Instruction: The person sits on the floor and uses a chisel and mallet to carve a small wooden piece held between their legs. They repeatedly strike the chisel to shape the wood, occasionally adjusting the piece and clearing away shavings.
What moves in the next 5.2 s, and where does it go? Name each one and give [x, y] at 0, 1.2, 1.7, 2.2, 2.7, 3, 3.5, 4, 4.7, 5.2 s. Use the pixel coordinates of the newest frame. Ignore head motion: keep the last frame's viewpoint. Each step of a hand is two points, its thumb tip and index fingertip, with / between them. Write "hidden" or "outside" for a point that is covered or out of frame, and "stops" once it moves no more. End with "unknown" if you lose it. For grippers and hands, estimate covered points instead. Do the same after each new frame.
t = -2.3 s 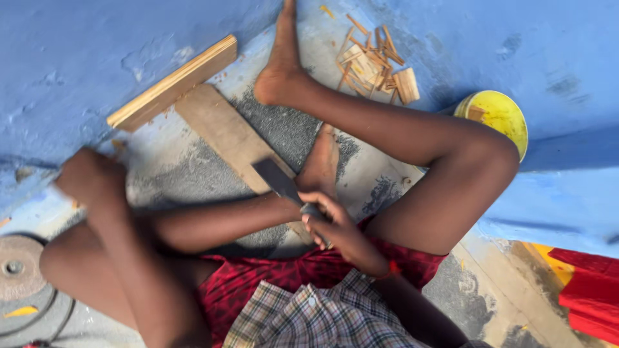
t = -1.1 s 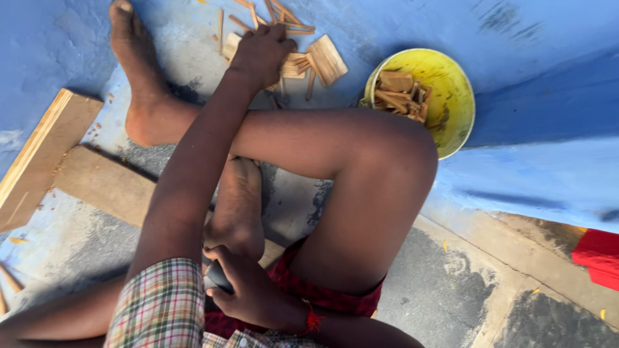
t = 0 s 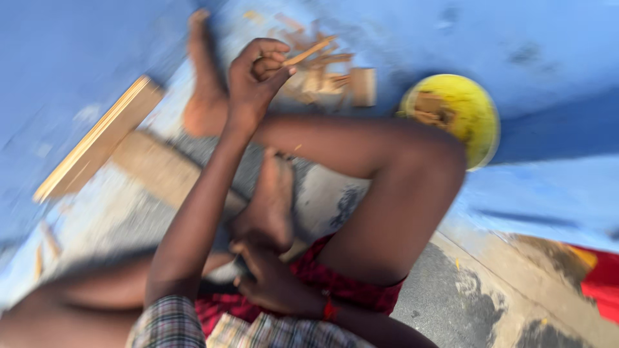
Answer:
wide-bladed chisel with dark handle: [240, 265] [217, 254] [172, 219] [155, 204] [149, 197] [156, 195] [166, 217] [173, 208] [152, 186] [190, 178]
thin wooden stick: [309, 52] [140, 160] [135, 159] [135, 159] [120, 164] [109, 168] [95, 176] [95, 176] [104, 170] [110, 165]
left hand: [292, 72]/[284, 52] [146, 183]/[101, 187] [140, 227]/[104, 207] [155, 204]/[113, 178] [146, 192]/[102, 164] [140, 200]/[93, 179] [162, 222]/[124, 199] [175, 205]/[140, 179] [146, 190]/[99, 161] [141, 183]/[116, 170]
right hand: [238, 282]/[234, 249] [224, 279]/[221, 242] [166, 228]/[162, 210] [145, 217]/[142, 205] [136, 209]/[134, 192] [157, 206]/[154, 186] [164, 227]/[160, 212] [160, 221]/[157, 213] [157, 196]/[152, 182] [193, 189]/[188, 172]

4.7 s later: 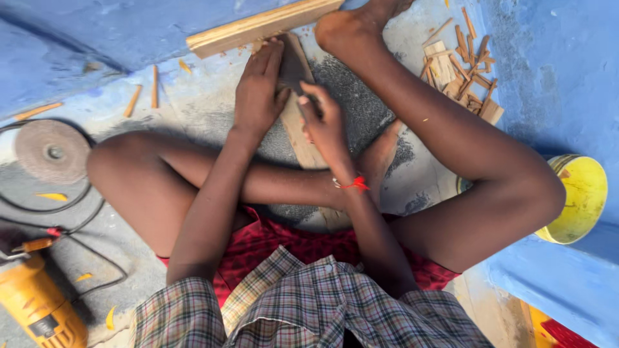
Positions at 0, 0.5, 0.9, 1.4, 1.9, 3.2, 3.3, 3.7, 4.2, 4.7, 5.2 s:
wide-bladed chisel with dark handle: [302, 93] [344, 104] [327, 113] [325, 114] [315, 119] [306, 112] [305, 110] [303, 104] [304, 95] [326, 92] [324, 120]
thin wooden stick: [274, 55] [277, 54] [279, 58] [274, 58] [271, 53] [276, 59] [276, 59] [278, 62] [281, 66] stops
left hand: [286, 93]/[278, 46] [288, 84]/[280, 61] [286, 80]/[276, 57] [280, 83]/[272, 59] [279, 82]/[267, 56] [302, 115]/[284, 79] [297, 106]/[284, 74] [296, 109]/[283, 70] [301, 109]/[284, 58] [296, 109]/[275, 72] [291, 104]/[279, 76]
right hand: [302, 103]/[302, 89] [343, 116]/[343, 99] [331, 124]/[330, 108] [331, 125]/[330, 109] [318, 131]/[315, 113] [306, 116]/[303, 108] [305, 119]/[302, 112] [301, 114]/[299, 106] [302, 99]/[300, 90] [334, 99]/[328, 88] [330, 127]/[325, 112]

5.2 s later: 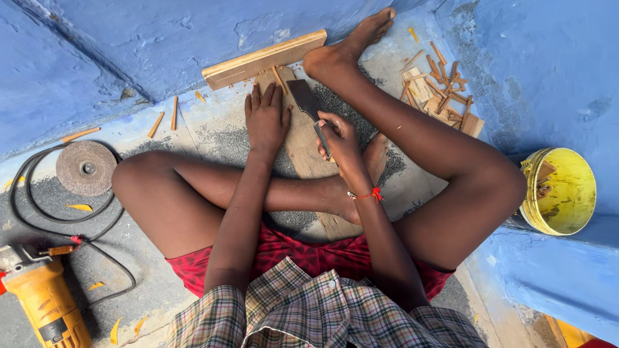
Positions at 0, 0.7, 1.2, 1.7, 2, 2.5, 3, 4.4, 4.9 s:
wide-bladed chisel with dark handle: [315, 119] [317, 121] [315, 124] [312, 124] [309, 124] [329, 117] [321, 121] [299, 118] [298, 110]
left hand: [288, 109]/[277, 86] [289, 111]/[277, 86] [289, 112]/[278, 89] [287, 113]/[273, 91] [286, 117]/[271, 89] [291, 105]/[281, 81] [291, 107]/[281, 79] [298, 123]/[284, 83] [294, 120]/[281, 78]
right hand: [320, 124]/[316, 113] [322, 125]/[318, 116] [319, 129]/[315, 119] [318, 130]/[314, 120] [312, 131]/[308, 120] [332, 122]/[329, 111] [325, 126]/[321, 114] [296, 122]/[295, 113] [295, 112]/[293, 105]

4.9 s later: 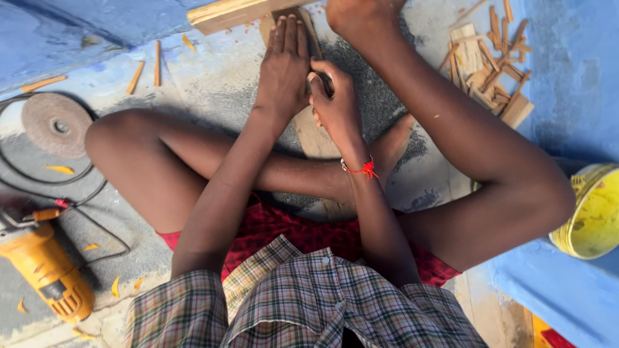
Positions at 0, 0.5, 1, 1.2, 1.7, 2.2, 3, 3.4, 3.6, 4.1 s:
wide-bladed chisel with dark handle: [313, 70] [318, 58] [336, 76] [329, 82] [323, 91] [325, 88] [313, 86] [308, 80] [311, 80] [313, 88]
thin wooden stick: [285, 17] [285, 22] [284, 27] [286, 27] [283, 25] [279, 24] [272, 22] stops
left hand: [307, 79]/[294, 20] [305, 69]/[281, 10] [297, 68]/[284, 33] [295, 64]/[282, 33] [288, 61]/[279, 35] [296, 52]/[267, 23] [283, 57]/[257, 12] [289, 56]/[245, 27] [286, 54]/[251, 29] [286, 53]/[251, 30]
right hand: [309, 76]/[308, 64] [317, 64]/[316, 49] [340, 83]/[338, 67] [333, 91]/[330, 75] [330, 94]/[325, 80] [332, 97]/[328, 85] [320, 95]/[317, 79] [311, 91]/[308, 75] [315, 91]/[311, 77] [319, 99]/[314, 85]

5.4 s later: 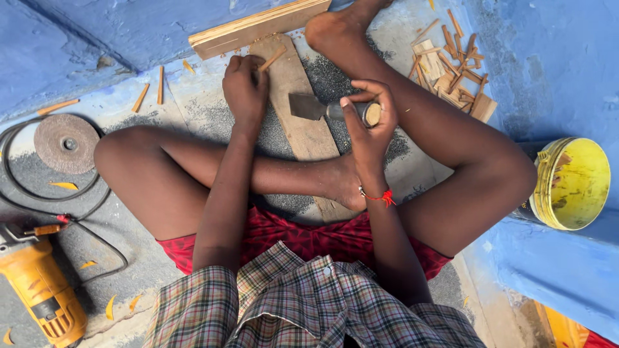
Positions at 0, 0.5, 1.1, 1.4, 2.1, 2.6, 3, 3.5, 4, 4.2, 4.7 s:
wide-bladed chisel with dark handle: [329, 110] [319, 111] [325, 62] [302, 69] [363, 32] [301, 73] [427, 21] [299, 61] [370, 15] [303, 64] [332, 73]
thin wooden stick: [272, 60] [268, 100] [277, 94] [276, 90] [278, 89] [275, 90] [275, 94] [273, 89] [273, 81] [275, 90] [273, 83]
left hand: [266, 74]/[261, 63] [251, 96]/[253, 95] [264, 92]/[262, 92] [265, 92]/[263, 91] [267, 93]/[265, 96] [264, 92]/[264, 97] [266, 90]/[263, 98] [263, 86]/[259, 97] [262, 80]/[258, 90] [265, 83]/[256, 94] [265, 82]/[257, 88]
right hand: [345, 101]/[355, 89] [314, 103]/[328, 70] [316, 30]/[320, 30] [293, 29]/[296, 27] outside/[368, 9] [297, 48]/[296, 44] [449, 28]/[440, 31] [293, 28]/[293, 25] outside/[390, 4] [301, 24]/[304, 23] [351, 38]/[354, 29]

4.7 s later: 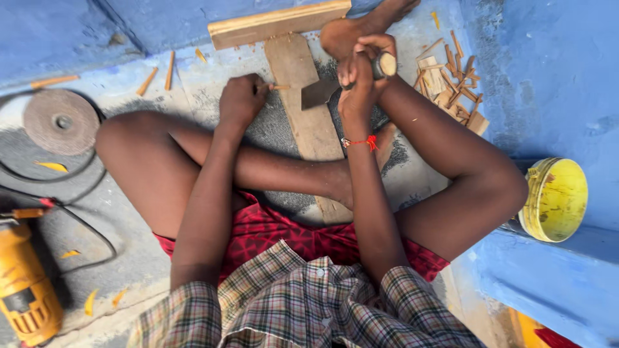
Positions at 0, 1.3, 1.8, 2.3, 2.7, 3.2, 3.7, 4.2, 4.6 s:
wide-bladed chisel with dark handle: [340, 82] [306, 68] [329, 58] [310, 74] [310, 74] [333, 90] [317, 82] [365, 60] [315, 80]
left hand: [270, 86]/[261, 90] [271, 94]/[266, 99] [276, 88]/[266, 92] [266, 76]/[266, 90] [268, 85]/[265, 70] [268, 98]/[269, 94] [276, 99]/[275, 94] [272, 98]/[274, 96] [273, 92]/[274, 88]
right hand: [362, 50]/[366, 41] [309, 38]/[324, 28] [316, 38]/[320, 49] [303, 42]/[309, 31] [303, 40]/[312, 41] [332, 55]/[336, 46] [314, 57]/[317, 52] [365, 44]/[367, 57] [312, 56]/[320, 58]

